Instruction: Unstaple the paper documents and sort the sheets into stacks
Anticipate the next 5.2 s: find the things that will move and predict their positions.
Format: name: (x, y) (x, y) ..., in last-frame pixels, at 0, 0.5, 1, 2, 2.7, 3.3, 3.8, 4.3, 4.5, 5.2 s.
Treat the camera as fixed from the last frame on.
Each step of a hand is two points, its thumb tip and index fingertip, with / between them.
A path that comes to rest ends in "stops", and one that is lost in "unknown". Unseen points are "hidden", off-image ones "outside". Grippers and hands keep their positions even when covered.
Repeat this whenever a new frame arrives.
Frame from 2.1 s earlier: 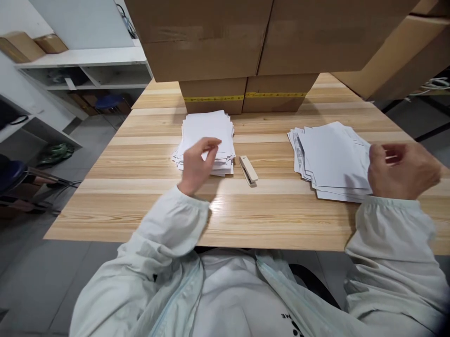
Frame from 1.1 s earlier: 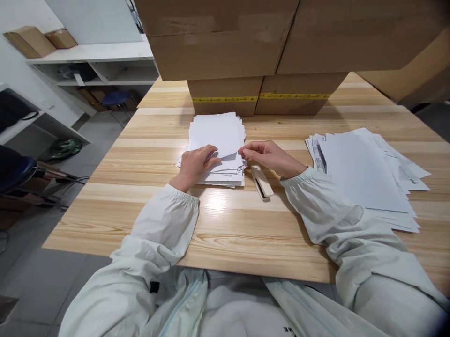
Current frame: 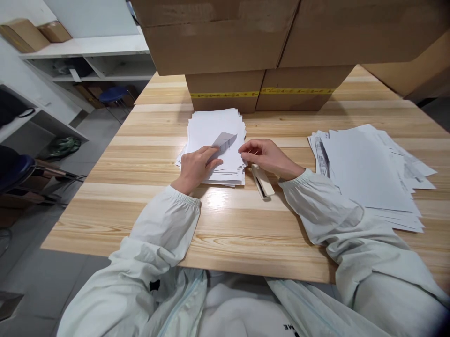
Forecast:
set of white paper sheets: (213, 134) (214, 133) (213, 134) (242, 146) (268, 201) (260, 194) (290, 184) (284, 187) (283, 188) (324, 214)
left hand: (222, 160)/(219, 150) (221, 158)/(218, 151) (223, 160)/(219, 151) (240, 179)/(243, 182) (225, 168)/(248, 171) (224, 171)/(243, 171) (224, 172)/(244, 171) (225, 172)/(245, 171) (225, 172)/(244, 172) (270, 213)/(280, 212)
right hand: (241, 156)/(238, 156) (240, 157)/(231, 155) (251, 156)/(241, 162) (263, 122)/(247, 145) (274, 195)/(275, 195) (289, 185)/(290, 184) (325, 163)/(317, 168) (321, 165)/(313, 172) (318, 167)/(311, 176) (310, 218)/(319, 202)

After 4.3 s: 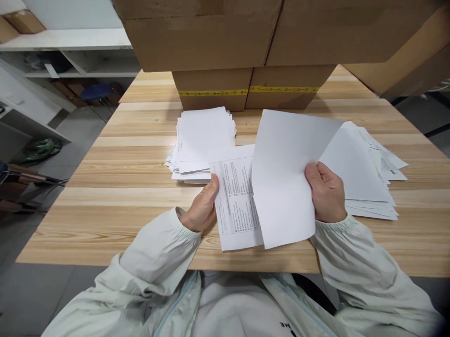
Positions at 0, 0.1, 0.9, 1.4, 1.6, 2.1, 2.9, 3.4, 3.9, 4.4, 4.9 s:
set of white paper sheets: (273, 184) (272, 186) (320, 238) (296, 249) (302, 260) (295, 234) (284, 238) (284, 233) (292, 278) (308, 247) (305, 242)
left hand: (216, 172)/(236, 170) (215, 171)/(234, 171) (258, 212)/(268, 209) (260, 219)/(259, 205) (270, 221)/(265, 208) (259, 196)/(254, 190) (255, 213)/(252, 206) (259, 211)/(252, 207) (256, 239)/(250, 222) (269, 232)/(279, 223) (270, 233)/(278, 222)
right hand: (307, 162)/(300, 169) (304, 164)/(299, 173) (297, 214)/(305, 198) (285, 215)/(295, 206) (291, 218)/(298, 206) (285, 205)/(285, 200) (285, 208)/(286, 204) (288, 207)/(284, 202) (304, 243)/(296, 243) (306, 210)/(295, 200) (305, 211)/(295, 201)

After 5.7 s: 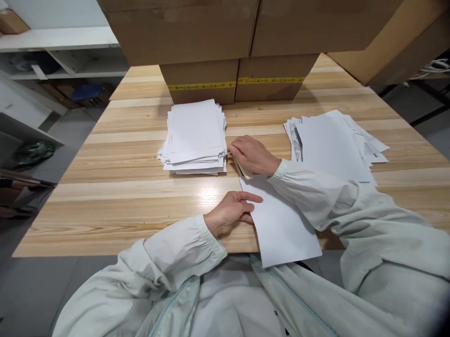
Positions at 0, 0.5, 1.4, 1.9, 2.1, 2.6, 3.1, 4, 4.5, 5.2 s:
set of white paper sheets: (283, 223) (278, 226) (287, 232) (364, 136) (354, 137) (314, 140) stops
left hand: (255, 210)/(263, 202) (255, 209)/(262, 203) (264, 223)/(277, 224) (233, 178)/(247, 172) (196, 147)/(202, 140) (202, 152)/(201, 142) (200, 150)/(203, 139) (191, 135)/(192, 130) (208, 148)/(206, 145) (211, 151)/(205, 146)
right hand: (232, 147)/(233, 157) (230, 154)/(229, 159) (332, 183)/(322, 174) (375, 160)/(376, 174) unknown

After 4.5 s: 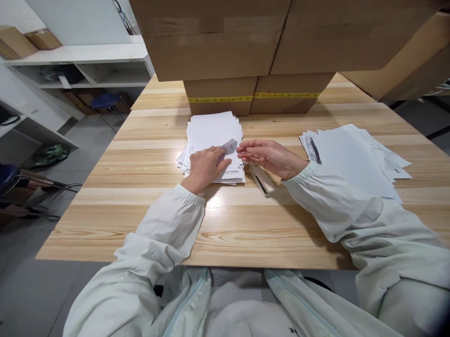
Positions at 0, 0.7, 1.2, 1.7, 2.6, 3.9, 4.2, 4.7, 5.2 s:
set of white paper sheets: (212, 137) (212, 137) (213, 139) (245, 152) (236, 178) (245, 201) (245, 202) (254, 204) (250, 194)
left hand: (227, 158)/(223, 155) (229, 161)/(222, 155) (210, 145)/(211, 149) (250, 179)/(248, 187) (210, 165)/(211, 159) (256, 206)/(246, 181) (255, 205)/(245, 182) (236, 186)/(236, 184) (249, 196)/(241, 184)
right hand: (245, 151)/(242, 148) (245, 141)/(242, 137) (248, 143)/(247, 139) (262, 135)/(250, 153) (284, 221)/(257, 170) (243, 221)/(252, 176) (242, 223)/(253, 176) (260, 205)/(299, 173) (257, 211)/(282, 175)

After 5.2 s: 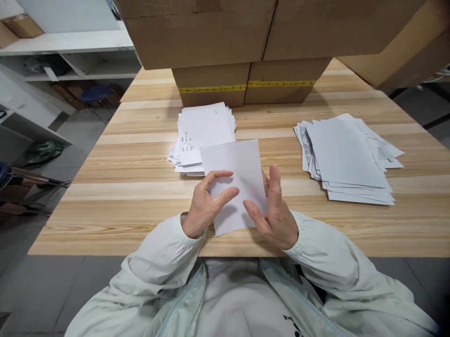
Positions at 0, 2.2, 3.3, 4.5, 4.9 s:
set of white paper sheets: (236, 184) (247, 187) (260, 171) (265, 198) (275, 220)
left hand: (239, 188)/(232, 176) (205, 171)/(211, 155) (212, 170)/(218, 164) (251, 204)/(245, 194) (256, 206)/(255, 196)
right hand: (247, 203)/(271, 165) (269, 179)/(261, 180) unknown

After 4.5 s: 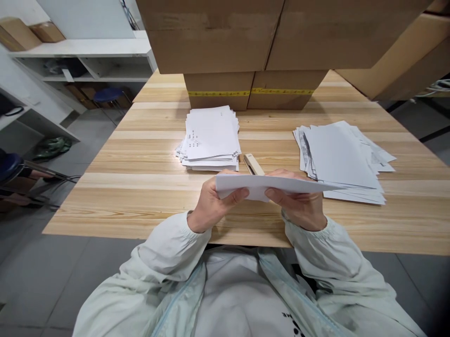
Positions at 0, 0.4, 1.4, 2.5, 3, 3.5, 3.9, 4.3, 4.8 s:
set of white paper sheets: (264, 186) (271, 207) (298, 219) (292, 218) (290, 217) (287, 221) (286, 221) (283, 236) (360, 146)
left hand: (251, 189)/(245, 183) (255, 190)/(254, 185) (273, 217)/(282, 207) (264, 208)/(276, 202) (263, 206)/(274, 200) (262, 207)/(274, 200) (263, 208)/(271, 201) (261, 231)/(272, 233) (250, 221)/(250, 213)
right hand: (265, 190)/(265, 190) (286, 188)/(284, 184) (297, 184)/(299, 163) (257, 156)/(247, 158) (249, 149)/(248, 158) (246, 150)/(244, 155) (252, 141)/(250, 130) (321, 228)/(300, 220) (376, 157)/(369, 170)

